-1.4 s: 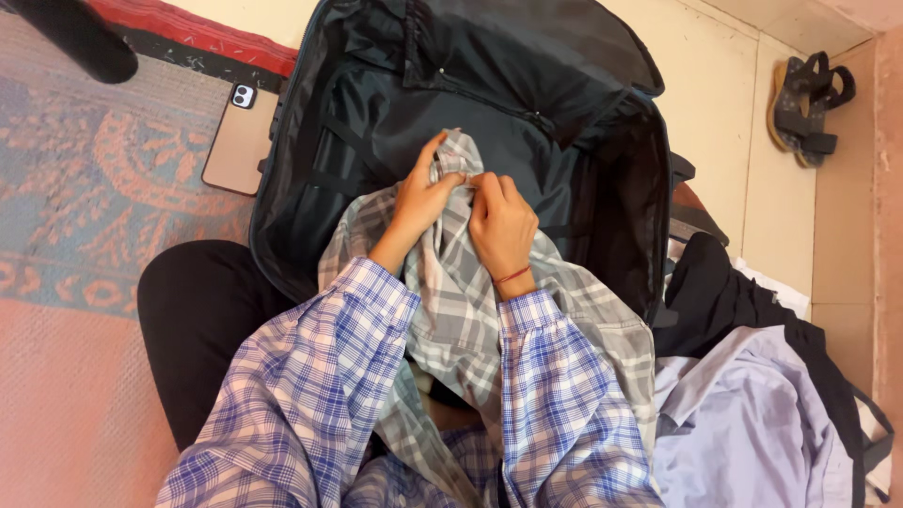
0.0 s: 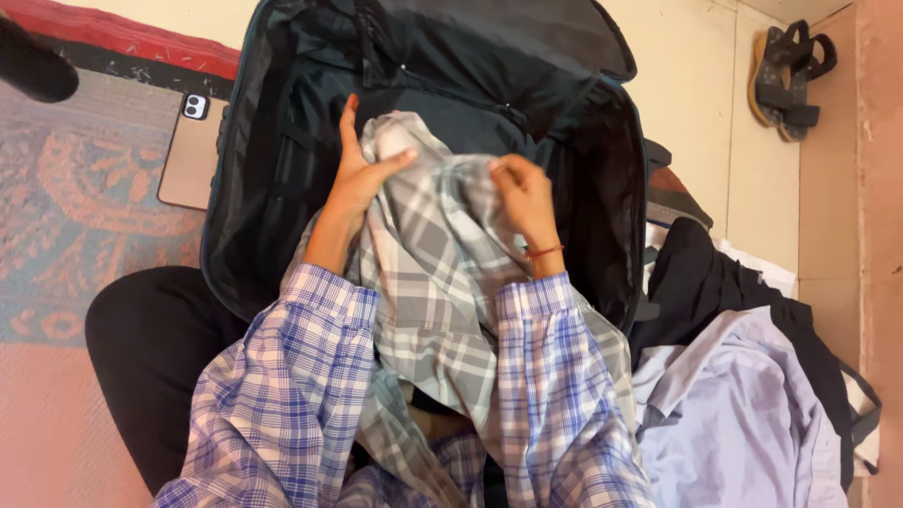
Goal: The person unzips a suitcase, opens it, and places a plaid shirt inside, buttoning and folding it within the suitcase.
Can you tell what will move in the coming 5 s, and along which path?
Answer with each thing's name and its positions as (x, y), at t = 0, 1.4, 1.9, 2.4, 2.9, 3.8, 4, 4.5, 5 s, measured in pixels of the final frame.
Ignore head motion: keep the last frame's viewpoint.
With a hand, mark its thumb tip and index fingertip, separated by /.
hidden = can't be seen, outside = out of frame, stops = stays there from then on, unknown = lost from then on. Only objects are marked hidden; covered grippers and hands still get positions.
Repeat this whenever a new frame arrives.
grey plaid shirt: (435, 275) (456, 279) (457, 283) (450, 279) (450, 281) (439, 277) (438, 275) (458, 271) (441, 287)
left hand: (408, 158)/(350, 93) (426, 223)/(425, 219) (441, 235)/(438, 236) (452, 183)/(447, 181) (449, 190)/(441, 193) (430, 175)/(436, 186) (434, 174)/(432, 182) (422, 158)/(422, 163) (422, 168)/(379, 120)
right hand: (488, 176)/(486, 180) (514, 168)/(515, 183) (509, 188)/(504, 190) (505, 178)/(515, 180) (461, 195)/(461, 193) (443, 196)/(448, 190) (434, 198)/(447, 188) (427, 323)/(402, 293) (432, 176)/(429, 167)

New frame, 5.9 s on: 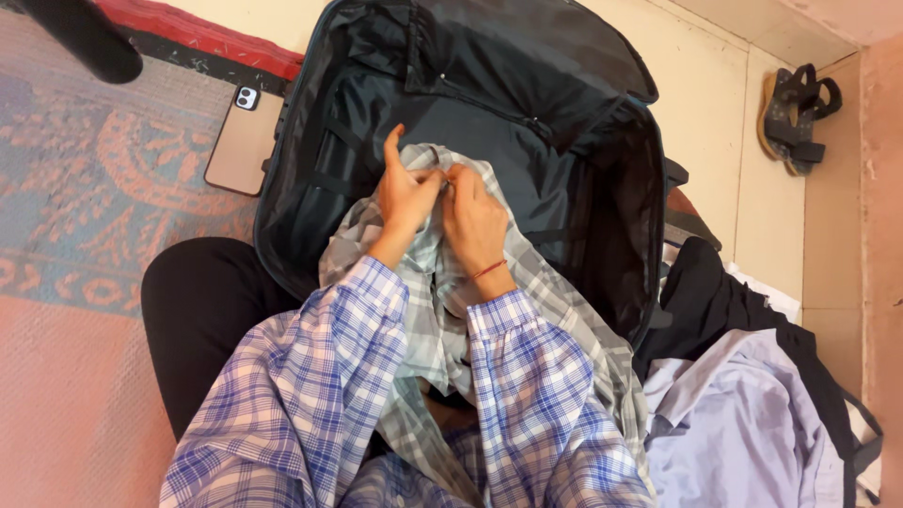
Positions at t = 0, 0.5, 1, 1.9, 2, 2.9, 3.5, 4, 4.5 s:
grey plaid shirt: (444, 289) (452, 286) (462, 264) (458, 202) (476, 170) (546, 96) (558, 105) (548, 111) (548, 116)
left hand: (440, 172)/(396, 123) (462, 172)/(441, 128) (434, 228)/(421, 208) (358, 169)/(353, 164) (338, 93)/(330, 79) (434, 279)/(437, 190) (435, 102)/(406, 83) (451, 149)/(448, 128) (453, 158)/(463, 149)
right hand: (450, 185)/(453, 172) (479, 185)/(486, 176) (581, 173)/(585, 167) (547, 162)/(574, 136) (625, 121)/(673, 93) (480, 200)/(486, 210) (493, 151)/(474, 143) (508, 149)/(484, 158) (484, 170)/(495, 160)

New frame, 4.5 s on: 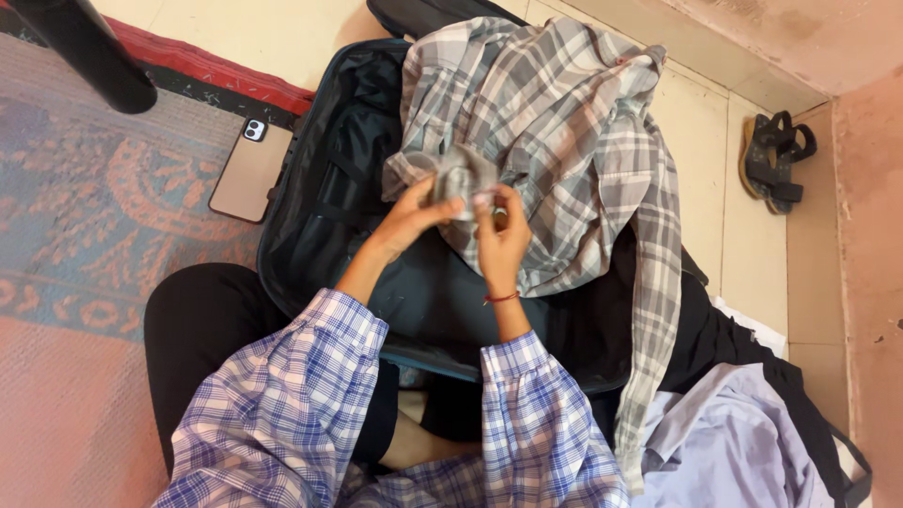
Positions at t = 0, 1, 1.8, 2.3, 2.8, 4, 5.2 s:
left hand: (447, 188)/(458, 180) (428, 171)/(435, 156) (429, 202)/(417, 168) (434, 202)/(424, 198) (448, 210)/(445, 197) (449, 220)/(447, 209) (446, 212)/(443, 205)
right hand: (476, 201)/(486, 191) (477, 215)/(481, 211) (470, 214)/(476, 201) (451, 234)/(452, 225) (458, 223)/(463, 212) (461, 224)/(471, 188) (453, 220)/(453, 207)

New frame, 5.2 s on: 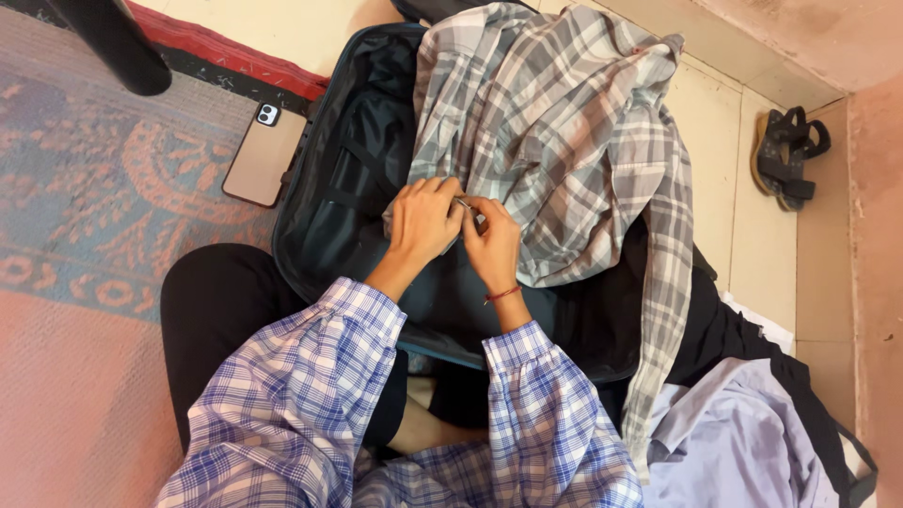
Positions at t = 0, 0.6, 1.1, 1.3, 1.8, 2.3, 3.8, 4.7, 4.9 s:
grey plaid shirt: (550, 144) (548, 147) (546, 153) (550, 158) (540, 161) stops
left hand: (457, 203)/(454, 196) (458, 199)/(465, 185) (458, 195)/(455, 190) (455, 195)/(450, 189) (466, 209)/(446, 175) (440, 209)/(463, 181) (459, 230)/(463, 195) (452, 208)/(443, 202) (446, 210)/(440, 197)
right hand: (464, 211)/(464, 198) (468, 209)/(472, 194) (470, 202)/(475, 180) (476, 213)/(472, 192) (465, 215)/(470, 196) (463, 228)/(468, 197) (480, 204)/(475, 197) (453, 217)/(463, 217) (457, 215)/(461, 208)

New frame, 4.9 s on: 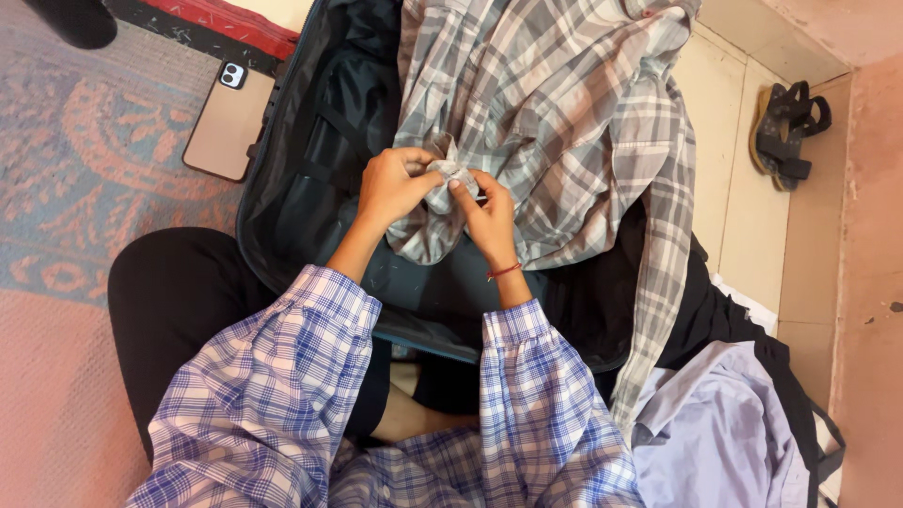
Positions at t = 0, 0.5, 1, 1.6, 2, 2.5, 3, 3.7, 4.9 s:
left hand: (440, 176)/(433, 160) (443, 172)/(435, 163) (452, 176)/(438, 172) (455, 180)/(437, 102) (449, 167)/(420, 111) (460, 169)/(428, 112) (457, 159)/(436, 108) (465, 160)/(446, 103) (475, 170)/(463, 110)
right hand: (452, 181)/(455, 174) (450, 180)/(460, 177) (455, 179)/(461, 173) (462, 178)/(477, 148) (462, 170)/(484, 150) (475, 168)/(499, 149) (461, 170)/(495, 144) (470, 165)/(490, 153) (489, 161)/(487, 157)

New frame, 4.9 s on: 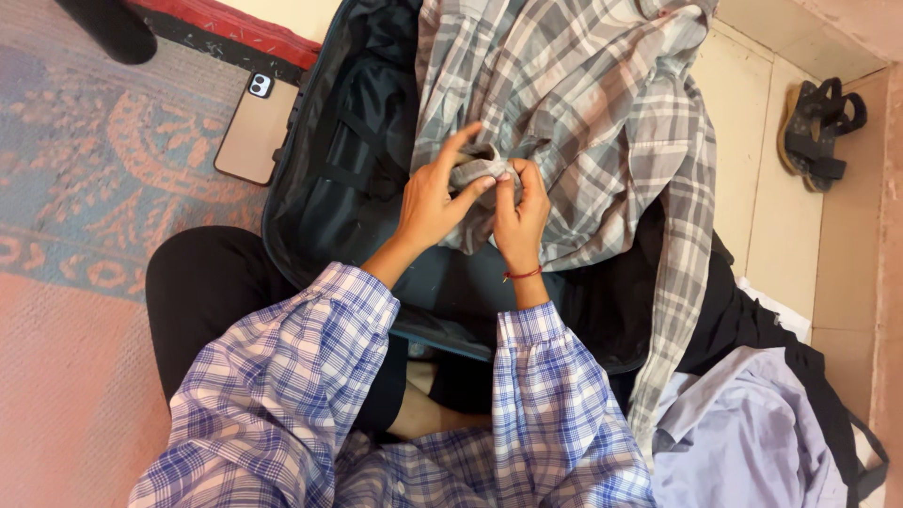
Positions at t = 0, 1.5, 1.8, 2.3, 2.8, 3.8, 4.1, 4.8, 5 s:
left hand: (491, 182)/(479, 125) (487, 174)/(467, 112) (486, 172)/(469, 119) (477, 159)/(450, 111) (413, 124)/(390, 80) (441, 153)/(434, 113) (476, 152)/(501, 162) (477, 184)/(460, 179) (479, 173)/(474, 162)
right hand: (505, 173)/(504, 169) (500, 177)/(496, 174) (499, 177)/(496, 174) (516, 169)/(590, 139) (459, 253)/(460, 225) (691, 387)/(673, 386) (588, 204)/(571, 190) (498, 190)/(503, 154) (487, 189)/(486, 169)

